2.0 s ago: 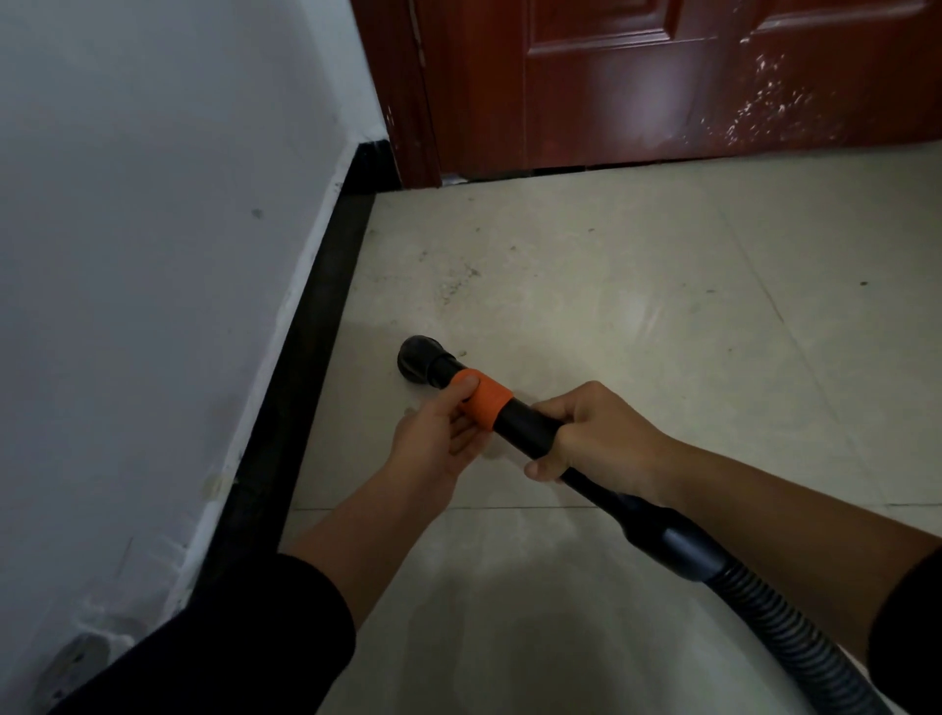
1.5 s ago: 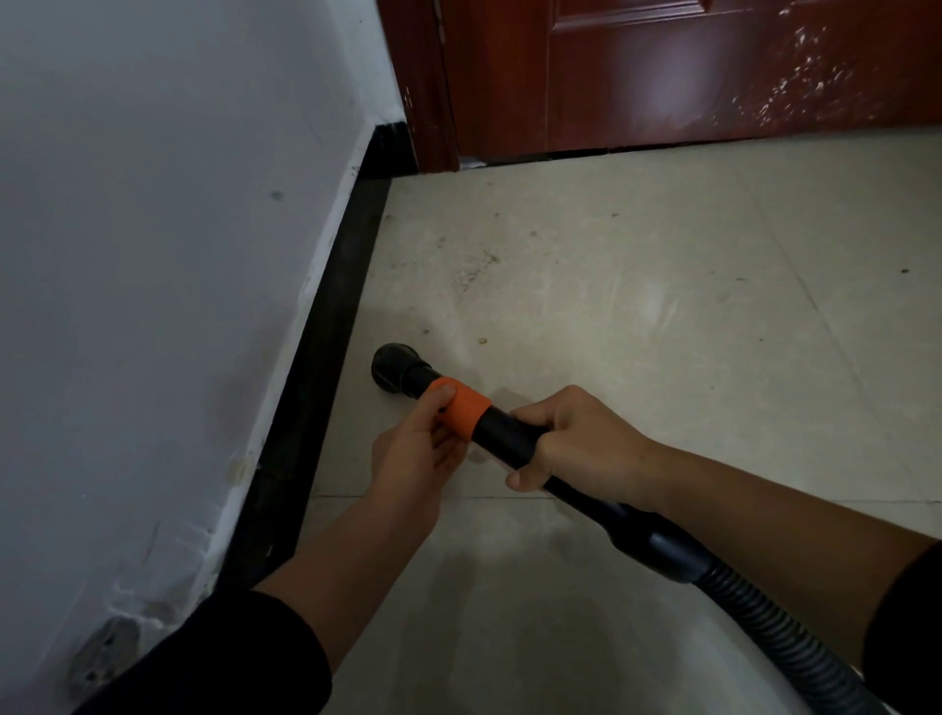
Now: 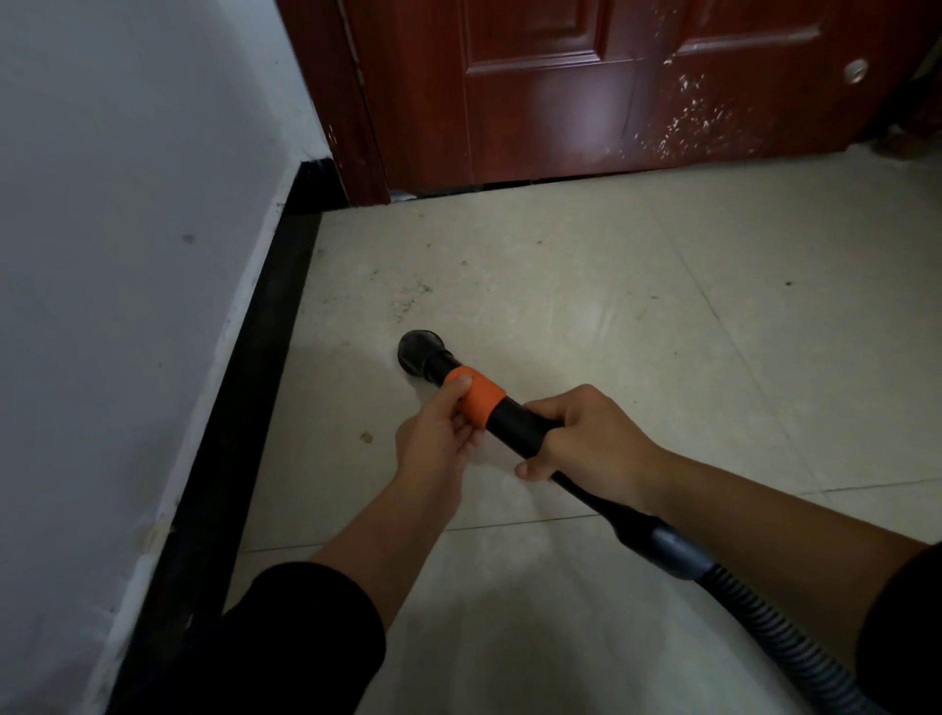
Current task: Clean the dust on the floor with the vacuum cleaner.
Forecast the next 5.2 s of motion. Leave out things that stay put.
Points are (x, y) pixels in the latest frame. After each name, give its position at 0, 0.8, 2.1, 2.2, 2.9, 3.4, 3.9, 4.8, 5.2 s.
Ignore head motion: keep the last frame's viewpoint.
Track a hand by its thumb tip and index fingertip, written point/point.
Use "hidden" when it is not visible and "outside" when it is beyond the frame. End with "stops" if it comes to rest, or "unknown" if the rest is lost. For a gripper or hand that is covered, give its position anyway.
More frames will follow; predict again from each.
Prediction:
black vacuum hose with orange-collared handle and brush nozzle: (527, 432) (492, 483) (687, 468) (694, 455) (570, 357) (569, 314) (564, 308) (603, 276) (570, 281)
left hand: (469, 378)/(468, 388) (426, 426)/(428, 438) (623, 415)/(615, 430) (633, 401)/(625, 415) (531, 321)/(529, 333) (535, 278)/(533, 295) (534, 267)/(528, 289) (574, 241)/(574, 259) (538, 248)/(535, 265)
right hand: (517, 472)/(507, 448) (489, 529)/(474, 502) (699, 519)/(669, 481) (703, 505)/(671, 464) (566, 391)/(552, 370) (564, 339)/(556, 327) (555, 330)/(551, 319) (597, 300)/(589, 290) (567, 305)/(552, 292)

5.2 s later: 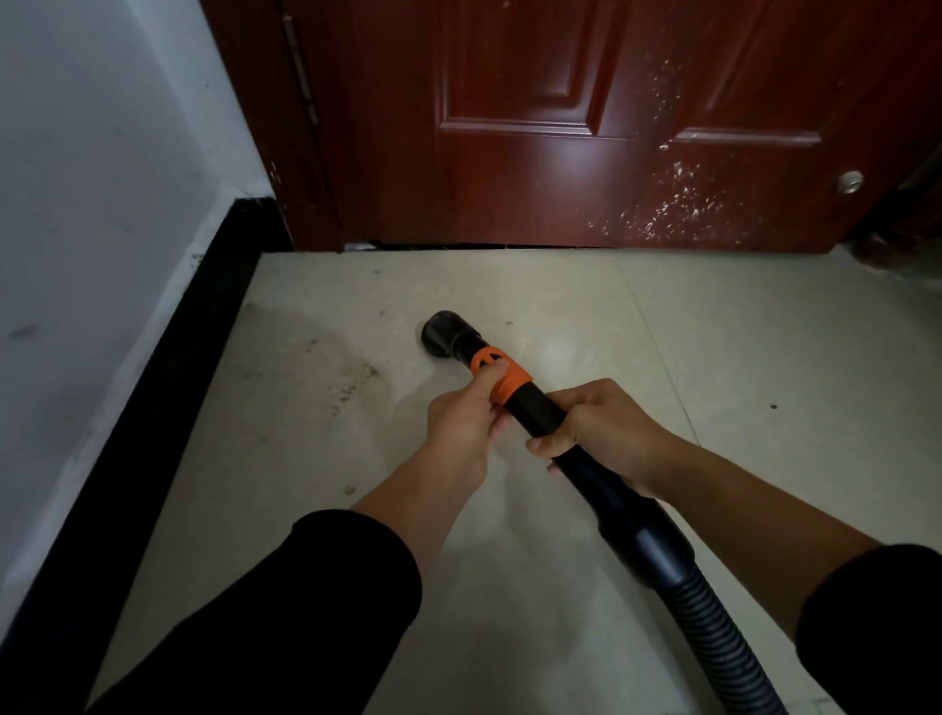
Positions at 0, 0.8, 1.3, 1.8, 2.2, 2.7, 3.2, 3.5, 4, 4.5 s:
black vacuum hose with orange-collared handle and brush nozzle: (542, 416) (477, 443) (479, 476) (491, 506) (441, 493) (410, 509) (392, 588) (388, 568) (375, 472) (336, 430)
left hand: (507, 363)/(501, 384) (435, 391)/(433, 410) (430, 423)/(427, 441) (430, 450)/(429, 464) (382, 442)/(380, 451) (345, 460)/(343, 468) (310, 546)/(317, 543) (310, 527)/(315, 525) (324, 432)/(325, 439) (291, 387)/(298, 398)
right hand: (536, 453)/(519, 429) (475, 490)/(456, 466) (482, 525)/(456, 499) (497, 560)/(464, 522) (448, 546)/(422, 515) (418, 561)/(387, 529) (403, 652)/(362, 624) (395, 632)/(363, 592) (378, 524)/(366, 498) (335, 473)/(324, 453)

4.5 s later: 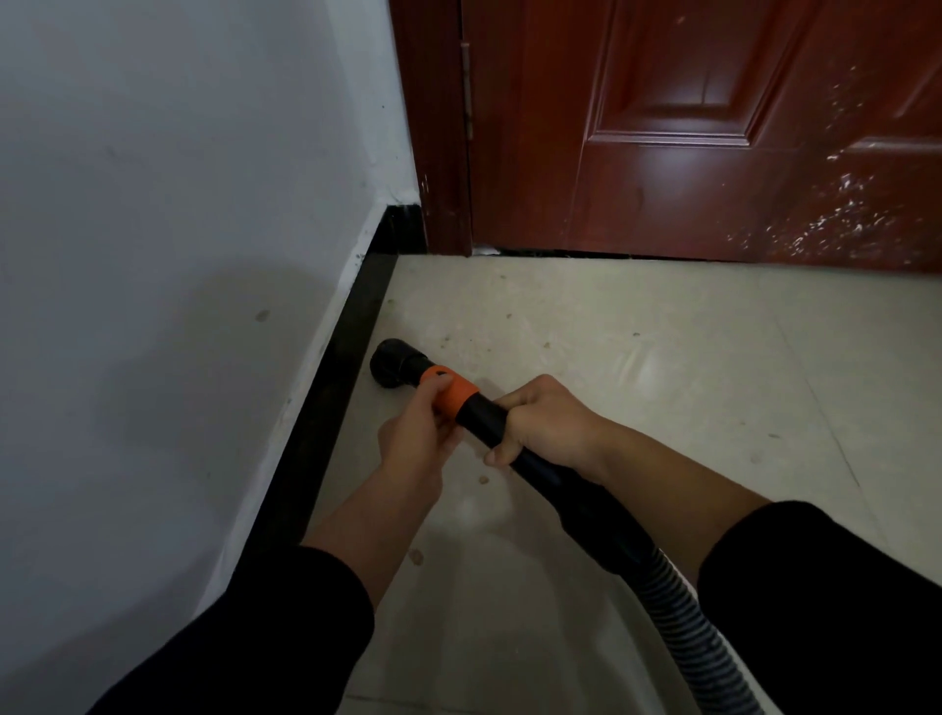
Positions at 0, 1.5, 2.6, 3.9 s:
black vacuum hose with orange-collared handle and brush nozzle: (489, 423) (593, 465) (604, 410) (505, 396)
left hand: (450, 380)/(448, 390) (552, 402)/(537, 417) (562, 361)/(551, 376) (462, 353)/(456, 368)
right hand: (494, 463)/(482, 443) (610, 509)/(603, 478) (600, 430)/(606, 409) (499, 415)/(512, 406)

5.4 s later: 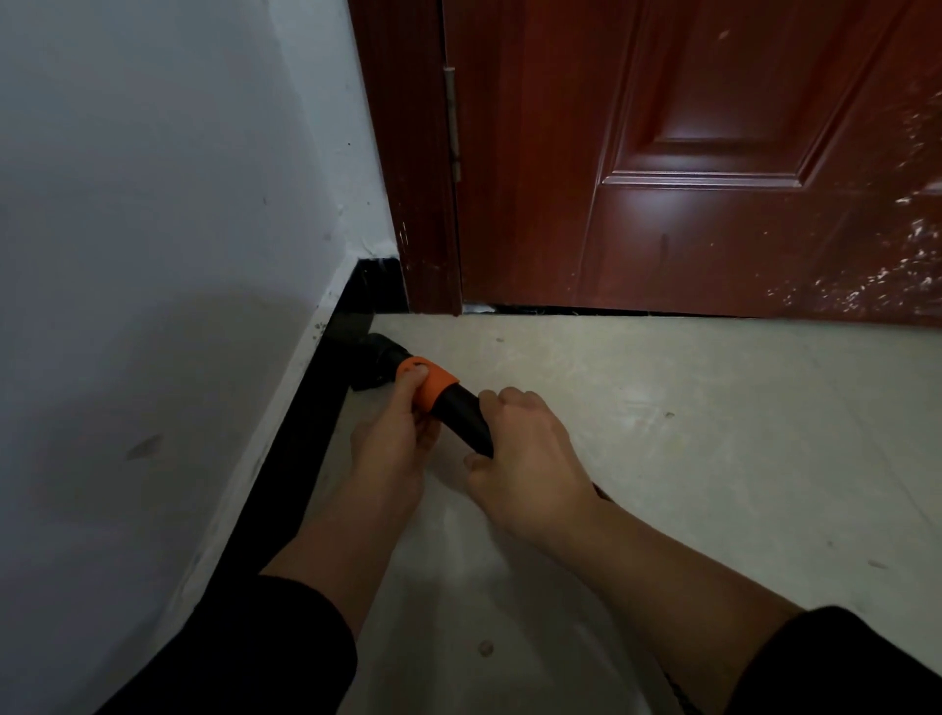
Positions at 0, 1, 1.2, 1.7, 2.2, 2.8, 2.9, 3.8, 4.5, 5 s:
black vacuum hose with orange-collared handle and brush nozzle: (469, 420) (503, 378) (527, 381) (588, 395) (615, 412) (669, 434) (666, 439) (650, 454) (821, 493) (932, 553)
left hand: (424, 371)/(420, 381) (466, 338)/(477, 349) (488, 339)/(500, 351) (545, 350)/(552, 363) (568, 362)/(570, 376) (619, 382)/(611, 397) (616, 388)/(607, 403) (599, 402)/(591, 411) (749, 444)/(735, 449) (833, 494)/(810, 498)
right hand: (465, 444)/(468, 411) (496, 403)/(498, 352) (521, 406)/(523, 359) (594, 424)/(591, 377) (614, 436)/(615, 388) (666, 462)/(666, 410) (663, 468)/(664, 419) (656, 484)/(652, 440) (839, 522)/(826, 451) outside

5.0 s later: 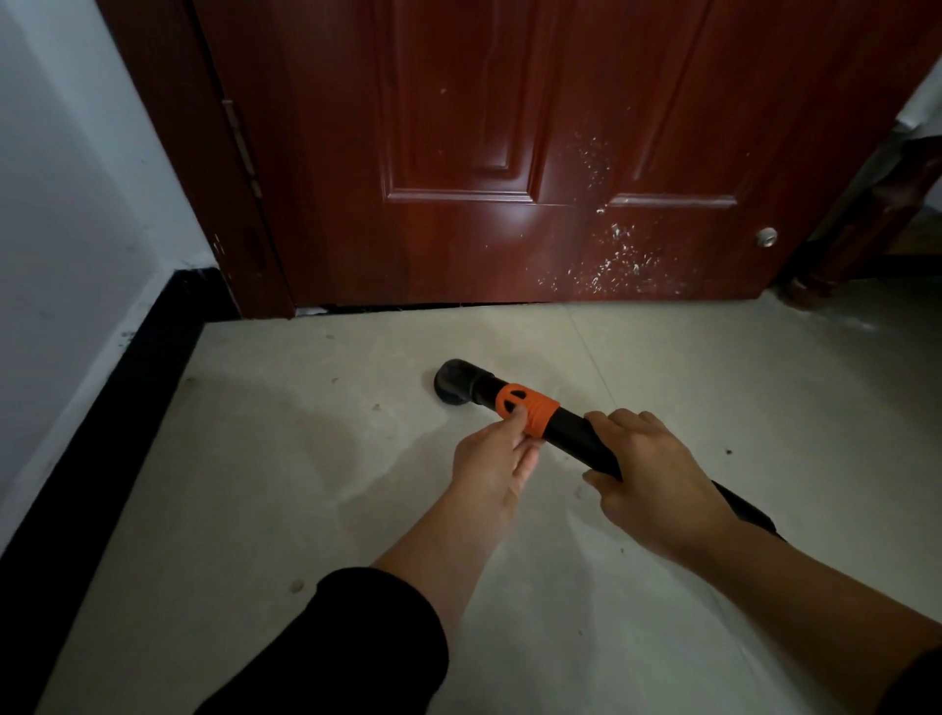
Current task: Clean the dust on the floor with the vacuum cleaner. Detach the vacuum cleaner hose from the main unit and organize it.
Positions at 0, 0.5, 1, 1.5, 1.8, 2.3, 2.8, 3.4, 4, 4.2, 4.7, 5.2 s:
black vacuum hose with orange-collared handle and brush nozzle: (578, 439) (554, 457) (554, 496) (558, 545) (530, 571) (526, 609) (562, 518) (561, 478) hidden hidden hidden hidden
left hand: (528, 412)/(528, 421) (501, 434)/(502, 443) (491, 473)/(491, 478) (481, 523)/(479, 530) (446, 549)/(444, 551) (421, 589)/(426, 587) (487, 479)/(483, 493) (482, 427)/(479, 455) unknown
right hand: (585, 462)/(578, 427) (561, 481)/(554, 450) (562, 522)/(553, 494) (563, 576)/(556, 551) (535, 603)/(528, 577) (539, 645)/(521, 617) (568, 550)/(559, 525) (585, 502)/(563, 464) unknown

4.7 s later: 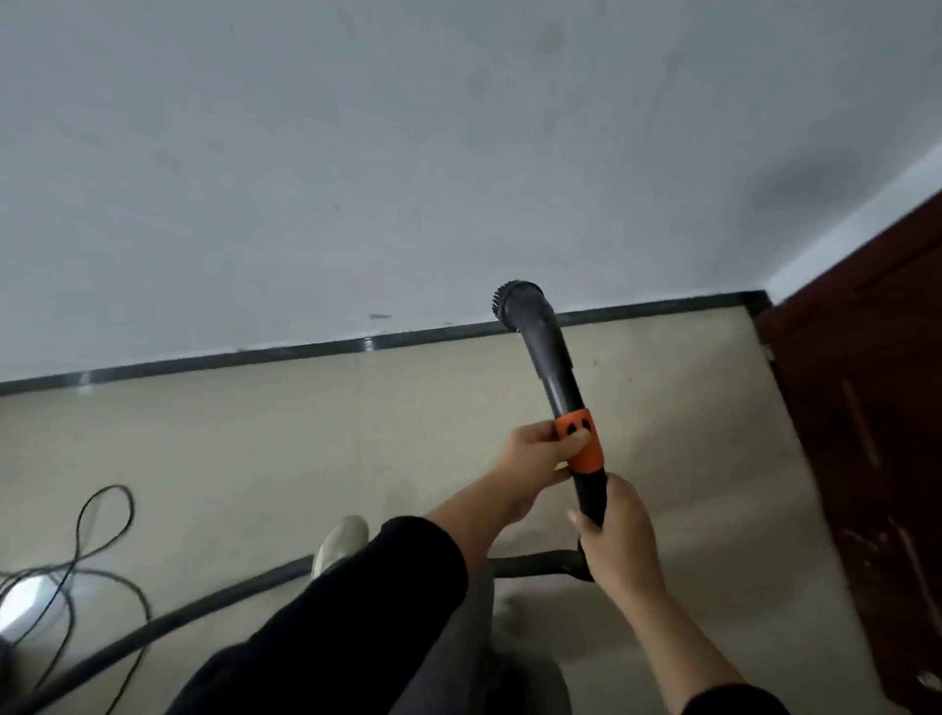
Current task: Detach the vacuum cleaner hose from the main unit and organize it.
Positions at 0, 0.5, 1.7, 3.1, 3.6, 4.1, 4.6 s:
black vacuum hose with orange-collared handle and brush nozzle: (592, 498) (237, 491) outside outside outside outside outside
left hand: (584, 435)/(582, 430) (133, 450)/(165, 436) outside outside outside outside outside
right hand: (567, 506)/(579, 482) (260, 512)/(253, 479) outside outside outside outside outside

